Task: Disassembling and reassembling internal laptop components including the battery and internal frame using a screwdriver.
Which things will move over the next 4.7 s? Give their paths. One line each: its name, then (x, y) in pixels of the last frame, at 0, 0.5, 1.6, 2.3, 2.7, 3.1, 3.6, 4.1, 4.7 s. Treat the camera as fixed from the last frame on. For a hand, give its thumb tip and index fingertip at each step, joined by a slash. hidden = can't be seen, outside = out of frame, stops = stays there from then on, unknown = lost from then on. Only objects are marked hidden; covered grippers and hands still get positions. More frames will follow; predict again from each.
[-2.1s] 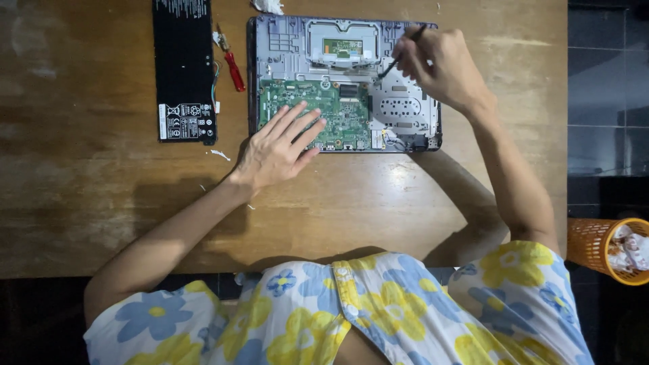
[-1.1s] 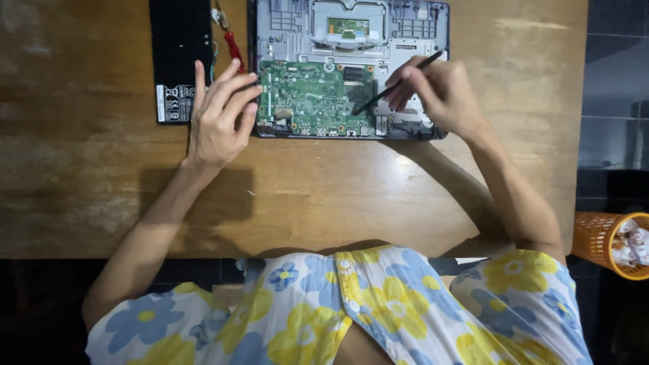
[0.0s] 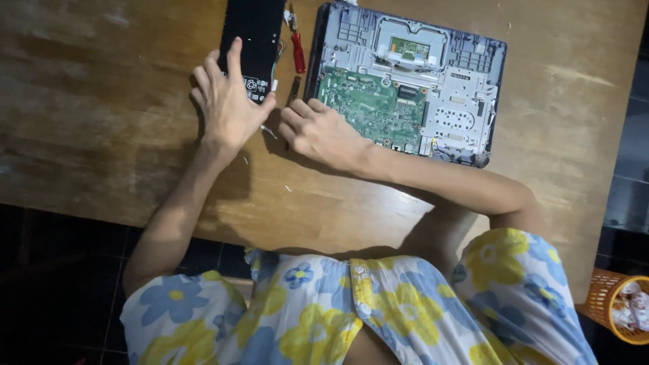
black laptop battery: (253, 28) (244, 38) (448, 60) (433, 52) (430, 54) (431, 53) (432, 53) (453, 51) (455, 47)
thin black brush: (290, 106) (285, 125) stops
left hand: (273, 96)/(235, 40) (252, 96)/(207, 19) outside (335, 52)/(347, 22) (336, 56)/(348, 28) (336, 56)/(347, 27) (335, 54)/(348, 28) (373, 71)/(385, 32) (380, 76)/(382, 35)
right hand: (295, 127)/(294, 127) (342, 161)/(338, 161) (510, 68)/(499, 66) (489, 65)/(482, 59) (489, 61)/(479, 66) (493, 83)/(496, 64) (511, 89)/(509, 69) (492, 95)/(491, 89) (462, 97)/(480, 42)

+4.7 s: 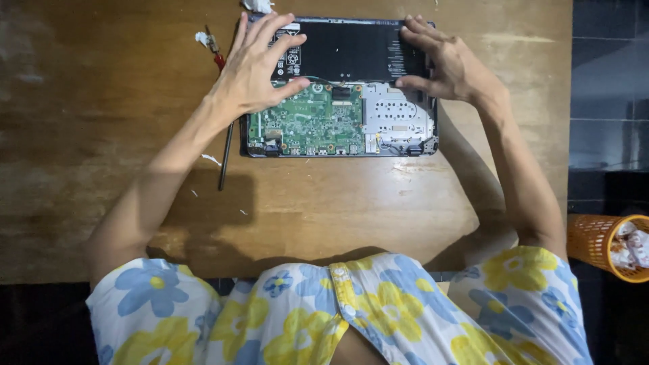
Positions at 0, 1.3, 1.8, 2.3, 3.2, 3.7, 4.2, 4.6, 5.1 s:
black laptop battery: (347, 52) (328, 60) (312, 72) (326, 70) stops
red-handled screwdriver: (217, 58) (217, 58) (217, 58) (195, 85) (324, 85) (305, 95) (306, 95) (302, 102) (305, 95)
left hand: (309, 83)/(303, 40) (265, 61)/(270, 20) (208, 84)/(206, 83) (221, 82)/(220, 92) (315, 52)/(316, 45) (312, 55)/(313, 50) (322, 70)/(320, 63) (321, 70)/(320, 67) (312, 60)/(314, 56)
right hand: (398, 87)/(404, 28) (400, 84)/(399, 31) (401, 86)/(398, 32) (393, 92)/(386, 48) (342, 75)/(330, 91) (334, 88)/(323, 101) (331, 94)/(321, 97) (329, 97)/(317, 104) (334, 90)/(326, 92)

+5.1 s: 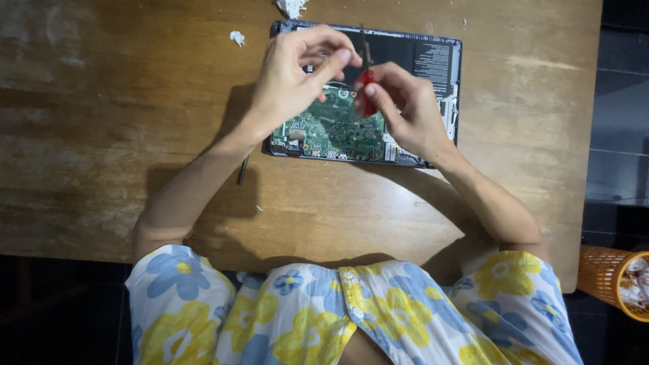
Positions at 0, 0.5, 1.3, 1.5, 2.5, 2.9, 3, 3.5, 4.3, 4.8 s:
red-handled screwdriver: (367, 73) (375, 73) (374, 72) (350, 56) (280, 48) hidden hidden hidden hidden hidden
left hand: (351, 55)/(353, 52) (337, 40)/(346, 36) (338, 44)/(346, 41) (318, 46)/(327, 39) (299, 61)/(301, 16) (287, 52)/(296, 34) (288, 47)/(297, 36) (275, 53)/(283, 39) (293, 60)/(285, 50) (275, 52)/(277, 45)
right hand: (368, 87)/(359, 88) (384, 81)/(377, 81) (385, 80)/(372, 77) (368, 58)/(367, 54) (315, 45)/(311, 51) (285, 44)/(278, 36) (280, 39)/(280, 35) (310, 54)/(312, 45) (280, 54)/(284, 42) (291, 37)/(294, 44)

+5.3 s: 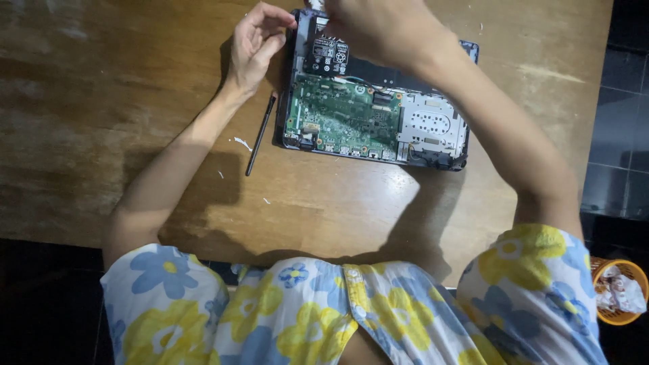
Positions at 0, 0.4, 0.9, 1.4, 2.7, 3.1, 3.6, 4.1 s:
red-handled screwdriver: hidden (404, 75) (407, 97) (403, 98) (399, 104) (398, 105) (428, 92) (421, 92)
left hand: (284, 36)/(288, 20) (326, 47)/(337, 46) (388, 74)/(391, 77) (396, 81)/(386, 83) (384, 87)/(377, 88) (387, 68)/(383, 70) (373, 63)/(376, 58) (382, 69)/(382, 65)
right hand: (336, 20)/(352, 25) (412, 71)/(408, 96) (416, 98)/(409, 118) (413, 98)/(408, 107) (405, 105)/(406, 113) (401, 108)/(404, 109) (432, 97)/(437, 101) (425, 98)/(432, 100)

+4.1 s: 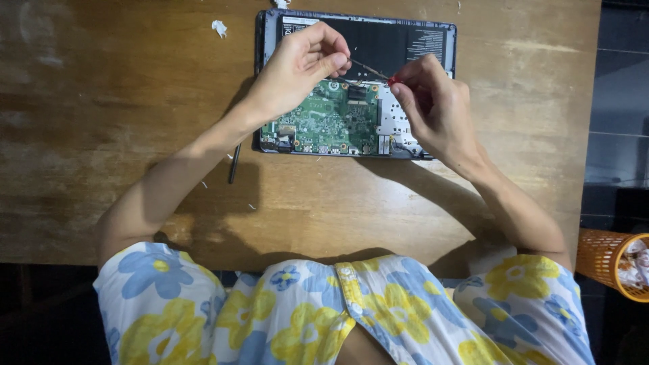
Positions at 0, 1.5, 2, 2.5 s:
red-handled screwdriver: (388, 79) (392, 88) (397, 96) (479, 68)
left hand: (347, 60)/(347, 55) (348, 87)/(354, 51) (346, 97)/(363, 57) (381, 89)/(412, 71)
right hand: (393, 85)/(401, 87) (400, 94)/(402, 91) (412, 93)/(400, 94) (485, 64)/(493, 61)

